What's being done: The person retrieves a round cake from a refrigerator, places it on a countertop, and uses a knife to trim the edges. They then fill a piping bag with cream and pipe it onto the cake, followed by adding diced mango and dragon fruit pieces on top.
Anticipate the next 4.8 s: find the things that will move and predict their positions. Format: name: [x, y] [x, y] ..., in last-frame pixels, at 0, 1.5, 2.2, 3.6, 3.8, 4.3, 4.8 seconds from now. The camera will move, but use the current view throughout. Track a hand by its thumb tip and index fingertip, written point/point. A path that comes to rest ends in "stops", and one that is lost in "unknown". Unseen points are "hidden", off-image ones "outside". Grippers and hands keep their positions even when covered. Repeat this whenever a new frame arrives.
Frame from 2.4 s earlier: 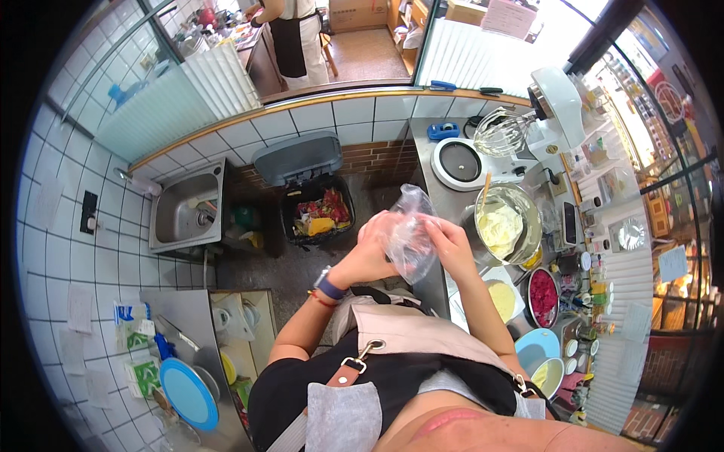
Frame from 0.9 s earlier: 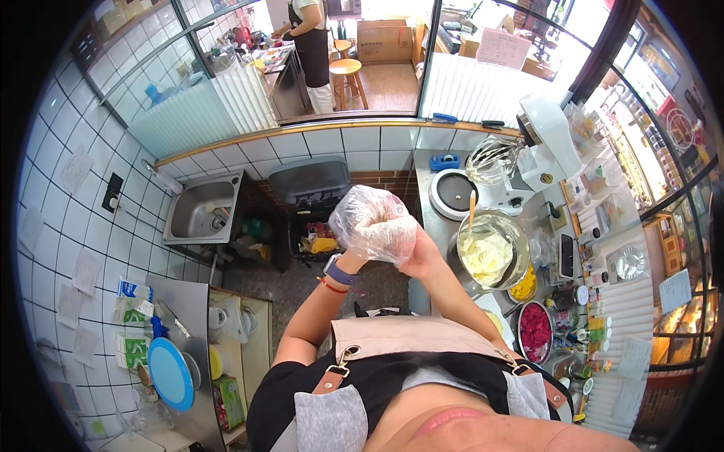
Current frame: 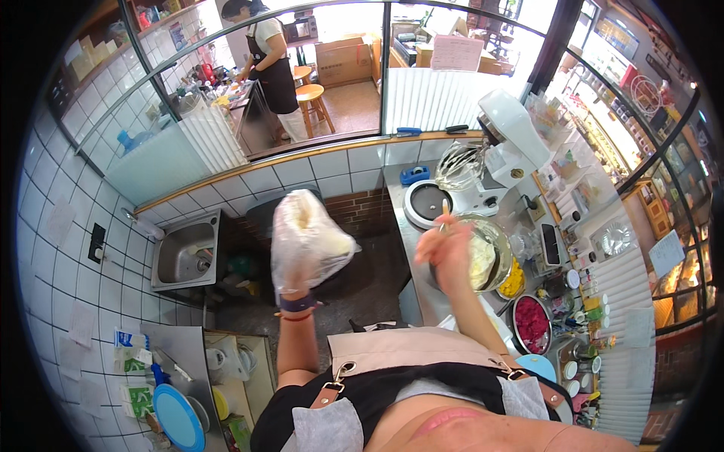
clear plastic piping bag: [305, 240] [379, 185] [371, 181] [406, 229] [416, 236] [414, 235] [411, 230]
wooden-handled spatula: [446, 210] [446, 210] [446, 210] [481, 244] [486, 249] [469, 262] [497, 267]
left hand: [316, 220]/[296, 199] [397, 163]/[396, 157] [383, 163]/[382, 155] [421, 242]/[432, 236] [425, 249]/[440, 246] [427, 246]/[440, 242] [420, 242]/[434, 240]
right hand: [473, 228]/[438, 227] [544, 384]/[535, 377] [382, 164]/[301, 163] [511, 252]/[511, 253] [501, 263]/[503, 265] [485, 273]/[482, 273] [512, 285]/[509, 284]

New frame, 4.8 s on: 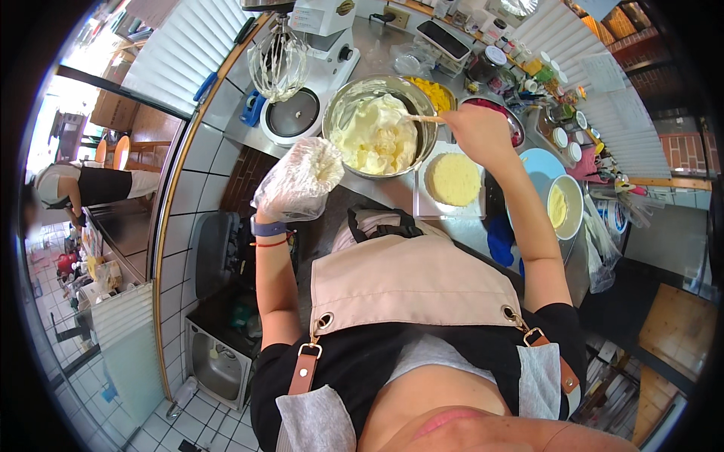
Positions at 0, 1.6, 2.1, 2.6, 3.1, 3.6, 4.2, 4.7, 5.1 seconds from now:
clear plastic piping bag: [302, 177] [287, 164] [298, 178] [309, 178] [315, 156] [313, 171] [299, 171] [291, 164] [279, 183]
wooden-handled spatula: [419, 119] [378, 137] [413, 106] [395, 130] [383, 147] [394, 142] [403, 127] [378, 159] [388, 147]
left hand: [322, 176]/[332, 161] [324, 152]/[323, 135] [315, 161]/[320, 150] [337, 179]/[338, 157] [346, 156]/[340, 128] [333, 168]/[341, 156] [331, 171]/[328, 151] [330, 156]/[329, 137] [297, 173]/[284, 146]
right hand: [450, 124]/[446, 123] [471, 149]/[449, 139] [451, 111]/[448, 110] [425, 126]/[421, 128] [438, 168]/[428, 155] [411, 140]/[408, 140] [450, 148]/[441, 142] [440, 177]/[428, 164] [414, 146]/[415, 147]

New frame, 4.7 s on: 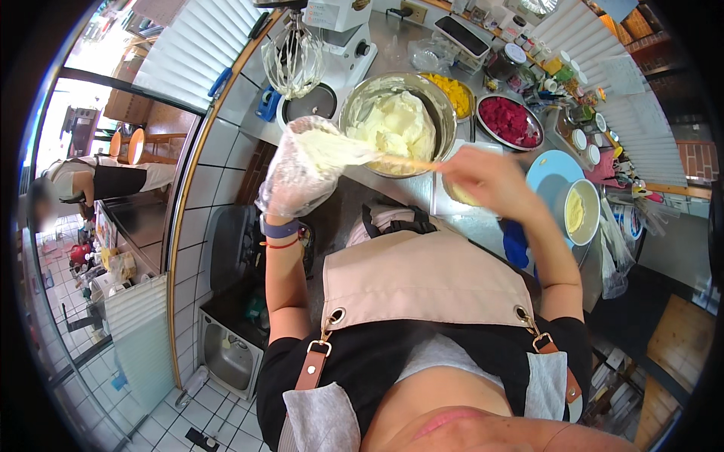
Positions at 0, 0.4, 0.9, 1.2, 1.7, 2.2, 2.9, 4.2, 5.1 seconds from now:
clear plastic piping bag: [305, 164] [294, 183] [289, 192] [295, 190] [339, 182] [329, 183] [304, 164] [313, 158] [238, 201]
wooden-handled spatula: [394, 160] [405, 146] [396, 134] [386, 127] [386, 122] [413, 138] [378, 166] [387, 160] [449, 105]
left hand: [345, 156]/[344, 137] [311, 173]/[299, 145] [300, 180]/[289, 149] [302, 171]/[298, 149] [363, 186]/[365, 161] [356, 177]/[357, 155] [348, 156]/[317, 120] [359, 157]/[321, 118] [207, 239]/[206, 142]
right hand: [456, 179]/[445, 166] [431, 145]/[432, 146] [415, 132]/[417, 131] [411, 128]/[410, 130] [400, 116]/[401, 115] [438, 130]/[435, 135] [444, 182]/[418, 169] [441, 187]/[423, 168] [427, 94]/[432, 84]

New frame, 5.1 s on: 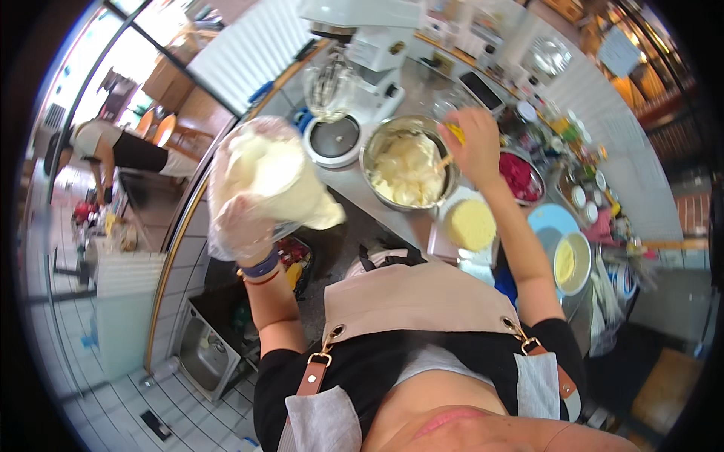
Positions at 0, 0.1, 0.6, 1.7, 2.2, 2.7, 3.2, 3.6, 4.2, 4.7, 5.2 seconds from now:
clear plastic piping bag: [269, 181] [292, 158] [380, 98] [483, 85] [515, 158] [472, 157] [436, 178] [462, 186] [635, 349] [603, 290] [605, 276]
left hand: [238, 198]/[254, 130] [265, 174]/[267, 103] [417, 109]/[363, 61] [504, 38]/[513, 34] [517, 155]/[523, 137] [470, 215]/[463, 178] [419, 167]/[459, 172] [447, 175]/[478, 182] [514, 305]/[515, 300] [509, 262]/[504, 256] [510, 254]/[506, 248]
right hand: [442, 136]/[447, 128] [391, 199]/[382, 190] [423, 168]/[425, 130] [500, 74]/[501, 52] [458, 112]/[446, 101] [530, 139]/[482, 138] [476, 142]/[455, 180] [484, 179]/[480, 170] [639, 378]/[644, 368] [619, 280]/[596, 284] [620, 264]/[599, 275]

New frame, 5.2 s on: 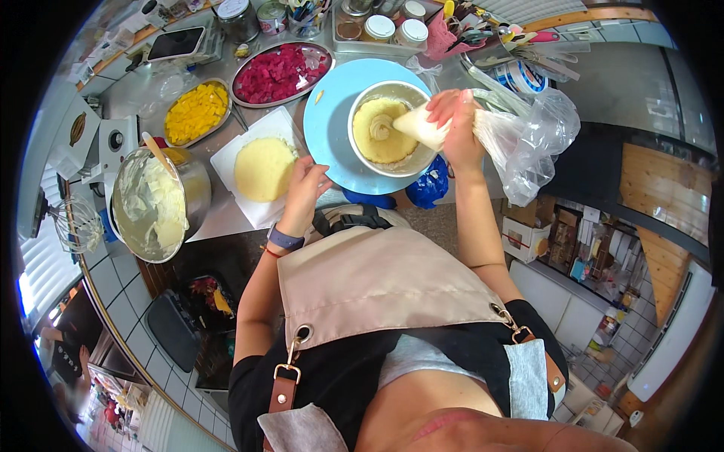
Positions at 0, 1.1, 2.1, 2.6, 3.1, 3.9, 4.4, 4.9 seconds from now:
clear plastic piping bag: [452, 124] [441, 112] [490, 132] [445, 145] [437, 106] [462, 144] [449, 120] [506, 111]
left hand: [321, 166]/[318, 158] [324, 169]/[321, 160] [327, 169]/[323, 160] [328, 171]/[324, 161] [330, 174]/[326, 164] [372, 172]/[332, 108] [380, 179]/[335, 116] [375, 174]/[333, 112]
right hand: [469, 93]/[443, 127] [462, 72]/[438, 110] [548, 128]/[520, 139] [463, 110]/[439, 151] [464, 73]/[436, 110] [468, 108]/[452, 148] [456, 84]/[436, 119] [573, 121]/[538, 116]

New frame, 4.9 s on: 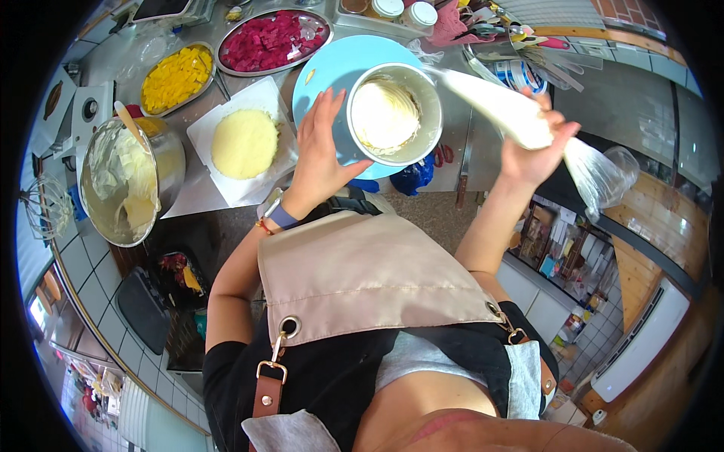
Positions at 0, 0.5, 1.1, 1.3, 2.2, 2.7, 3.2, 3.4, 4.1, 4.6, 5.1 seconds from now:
clear plastic piping bag: [515, 115] [446, 133] [472, 97] [479, 111] [467, 125] [468, 125] [477, 118] stops
metal tongs: [222, 85] [222, 85] [222, 85] [222, 85] [221, 76] [221, 74] [238, 88] [287, 53] [421, 118] [402, 73] [429, 111]
oval metal tray of diced mango: [178, 78] [178, 78] [178, 78] [178, 78] [178, 78] [178, 78] [178, 78] [178, 78] [178, 70] [223, 38] [340, 56]
left hand: [367, 160]/[331, 89] [371, 159]/[336, 88] [371, 159]/[334, 89] [370, 160]/[334, 90] [254, 128]/[232, 108] [227, 84]/[218, 89] [236, 88]/[237, 91] [287, 113]/[285, 108] [188, 84]/[179, 80] [225, 82]/[223, 68] [303, 107]/[308, 85]
right hand: [580, 138]/[549, 127] [471, 102]/[441, 141] [500, 66]/[466, 101] [508, 81]/[476, 114] [455, 130]/[453, 132] [490, 125]/[492, 120] [362, 88]/[356, 64] [288, 95]/[282, 93] [441, 94]/[413, 96] [408, 103]/[414, 81] [429, 127]/[432, 116]

